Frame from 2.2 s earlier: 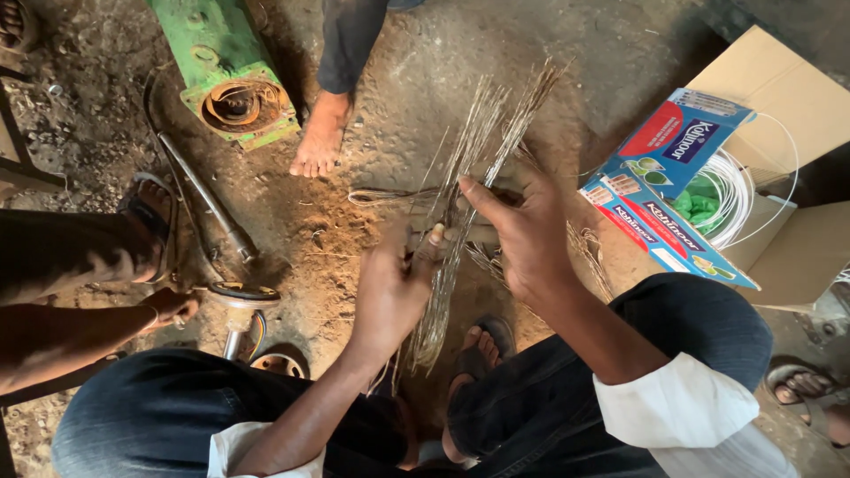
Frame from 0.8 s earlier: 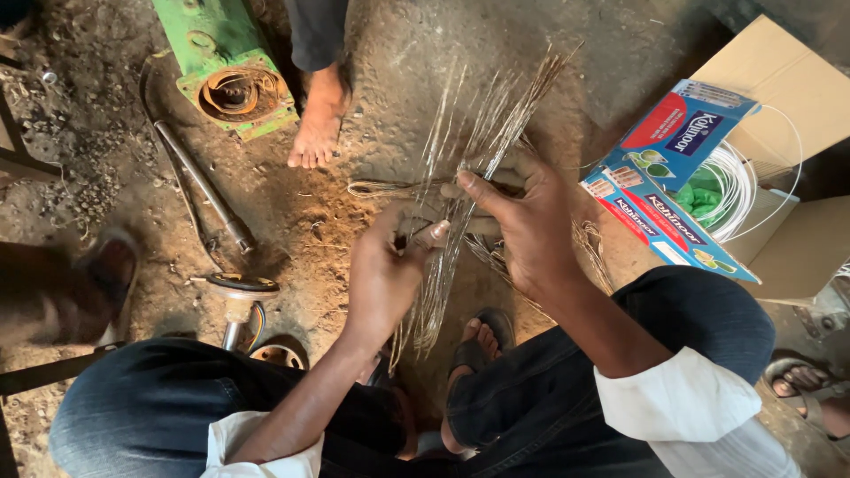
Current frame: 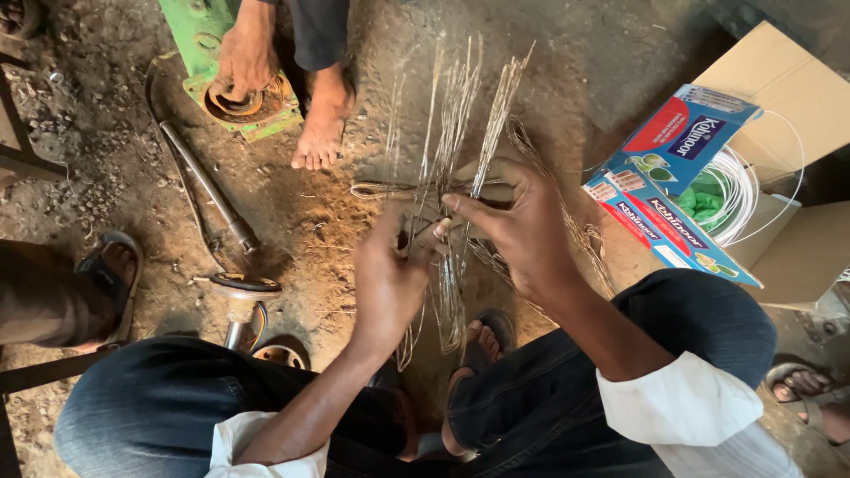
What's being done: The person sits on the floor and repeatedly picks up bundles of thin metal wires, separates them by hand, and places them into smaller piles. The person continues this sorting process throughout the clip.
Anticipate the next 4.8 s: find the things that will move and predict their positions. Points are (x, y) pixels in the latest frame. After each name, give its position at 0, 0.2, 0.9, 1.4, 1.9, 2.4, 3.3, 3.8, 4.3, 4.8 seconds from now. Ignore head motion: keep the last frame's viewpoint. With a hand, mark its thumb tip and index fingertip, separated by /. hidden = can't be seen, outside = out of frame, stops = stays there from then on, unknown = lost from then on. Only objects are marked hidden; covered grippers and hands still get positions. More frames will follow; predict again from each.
left hand: (428, 235)/(430, 207) (419, 243)/(427, 210) (427, 223)/(437, 209) (442, 226)/(447, 214) (441, 230)/(441, 213) (419, 213)/(434, 205) (441, 236)/(425, 193) (443, 230)/(436, 201) (461, 234)/(443, 194) (438, 230)/(424, 193)
right hand: (452, 201)/(455, 175) (452, 203)/(456, 175) (459, 195)/(465, 168) (457, 195)/(465, 169) (454, 196)/(459, 170) (459, 187)/(457, 159) (454, 196)/(461, 157) (462, 191)/(452, 163) (460, 193)/(463, 162) (464, 183)/(468, 154)

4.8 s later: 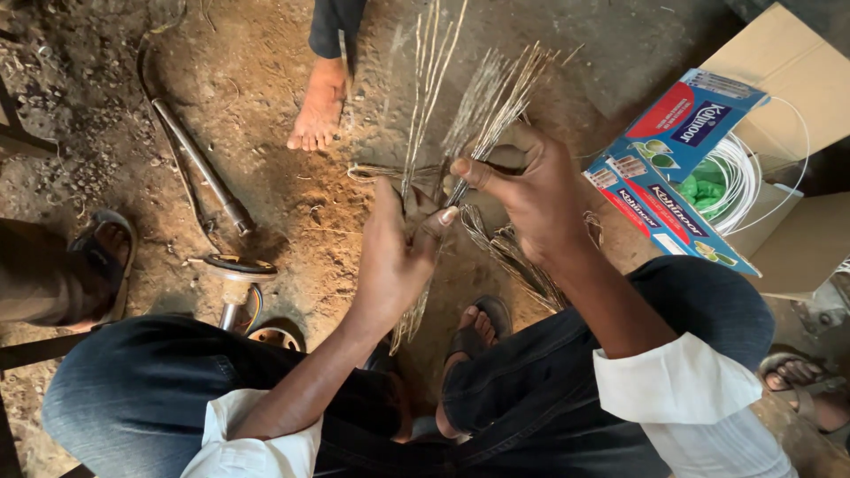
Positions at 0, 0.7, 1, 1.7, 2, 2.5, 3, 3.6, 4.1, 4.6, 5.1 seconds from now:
left hand: (435, 217)/(421, 178) (408, 177)/(418, 166) (436, 199)/(421, 178) (433, 203)/(414, 198) (424, 204)/(409, 201) (427, 195)/(410, 215) (424, 194)/(417, 205) (437, 200)/(422, 204) (420, 196)/(408, 187) (442, 202)/(440, 193) (440, 204)/(436, 195)
right hand: (461, 168)/(465, 139) (428, 199)/(432, 168) (443, 181)/(450, 159) (467, 152)/(453, 150) (456, 159)/(453, 152) (453, 164)/(450, 145) (449, 170)/(448, 144) (455, 165)/(456, 145) (455, 166)/(456, 141) (454, 169)/(461, 132) (458, 165)/(464, 127)

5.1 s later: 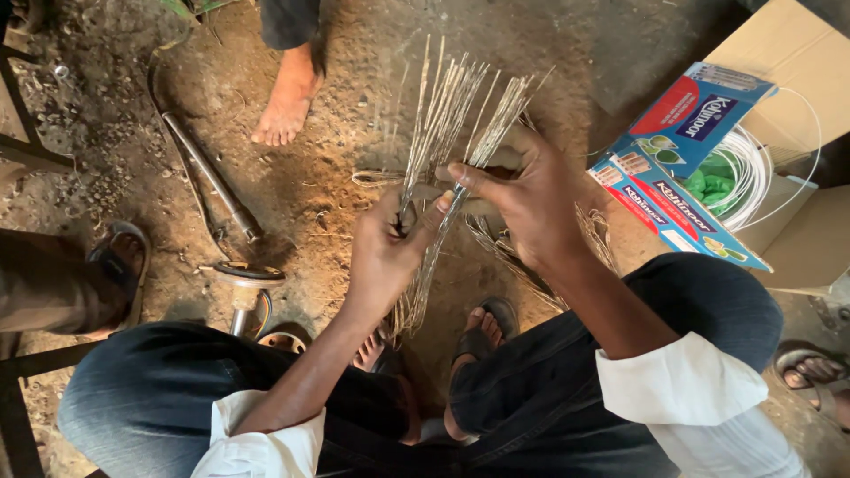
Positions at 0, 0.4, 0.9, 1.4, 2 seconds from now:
left hand: (441, 209)/(437, 201) (430, 199)/(426, 201) (440, 201)/(433, 207) (394, 184)/(362, 154) (444, 202)/(434, 198)
right hand: (457, 170)/(462, 134) (457, 169)/(461, 138) (452, 172)/(456, 141) (476, 157)/(483, 127) (453, 172)/(455, 141)

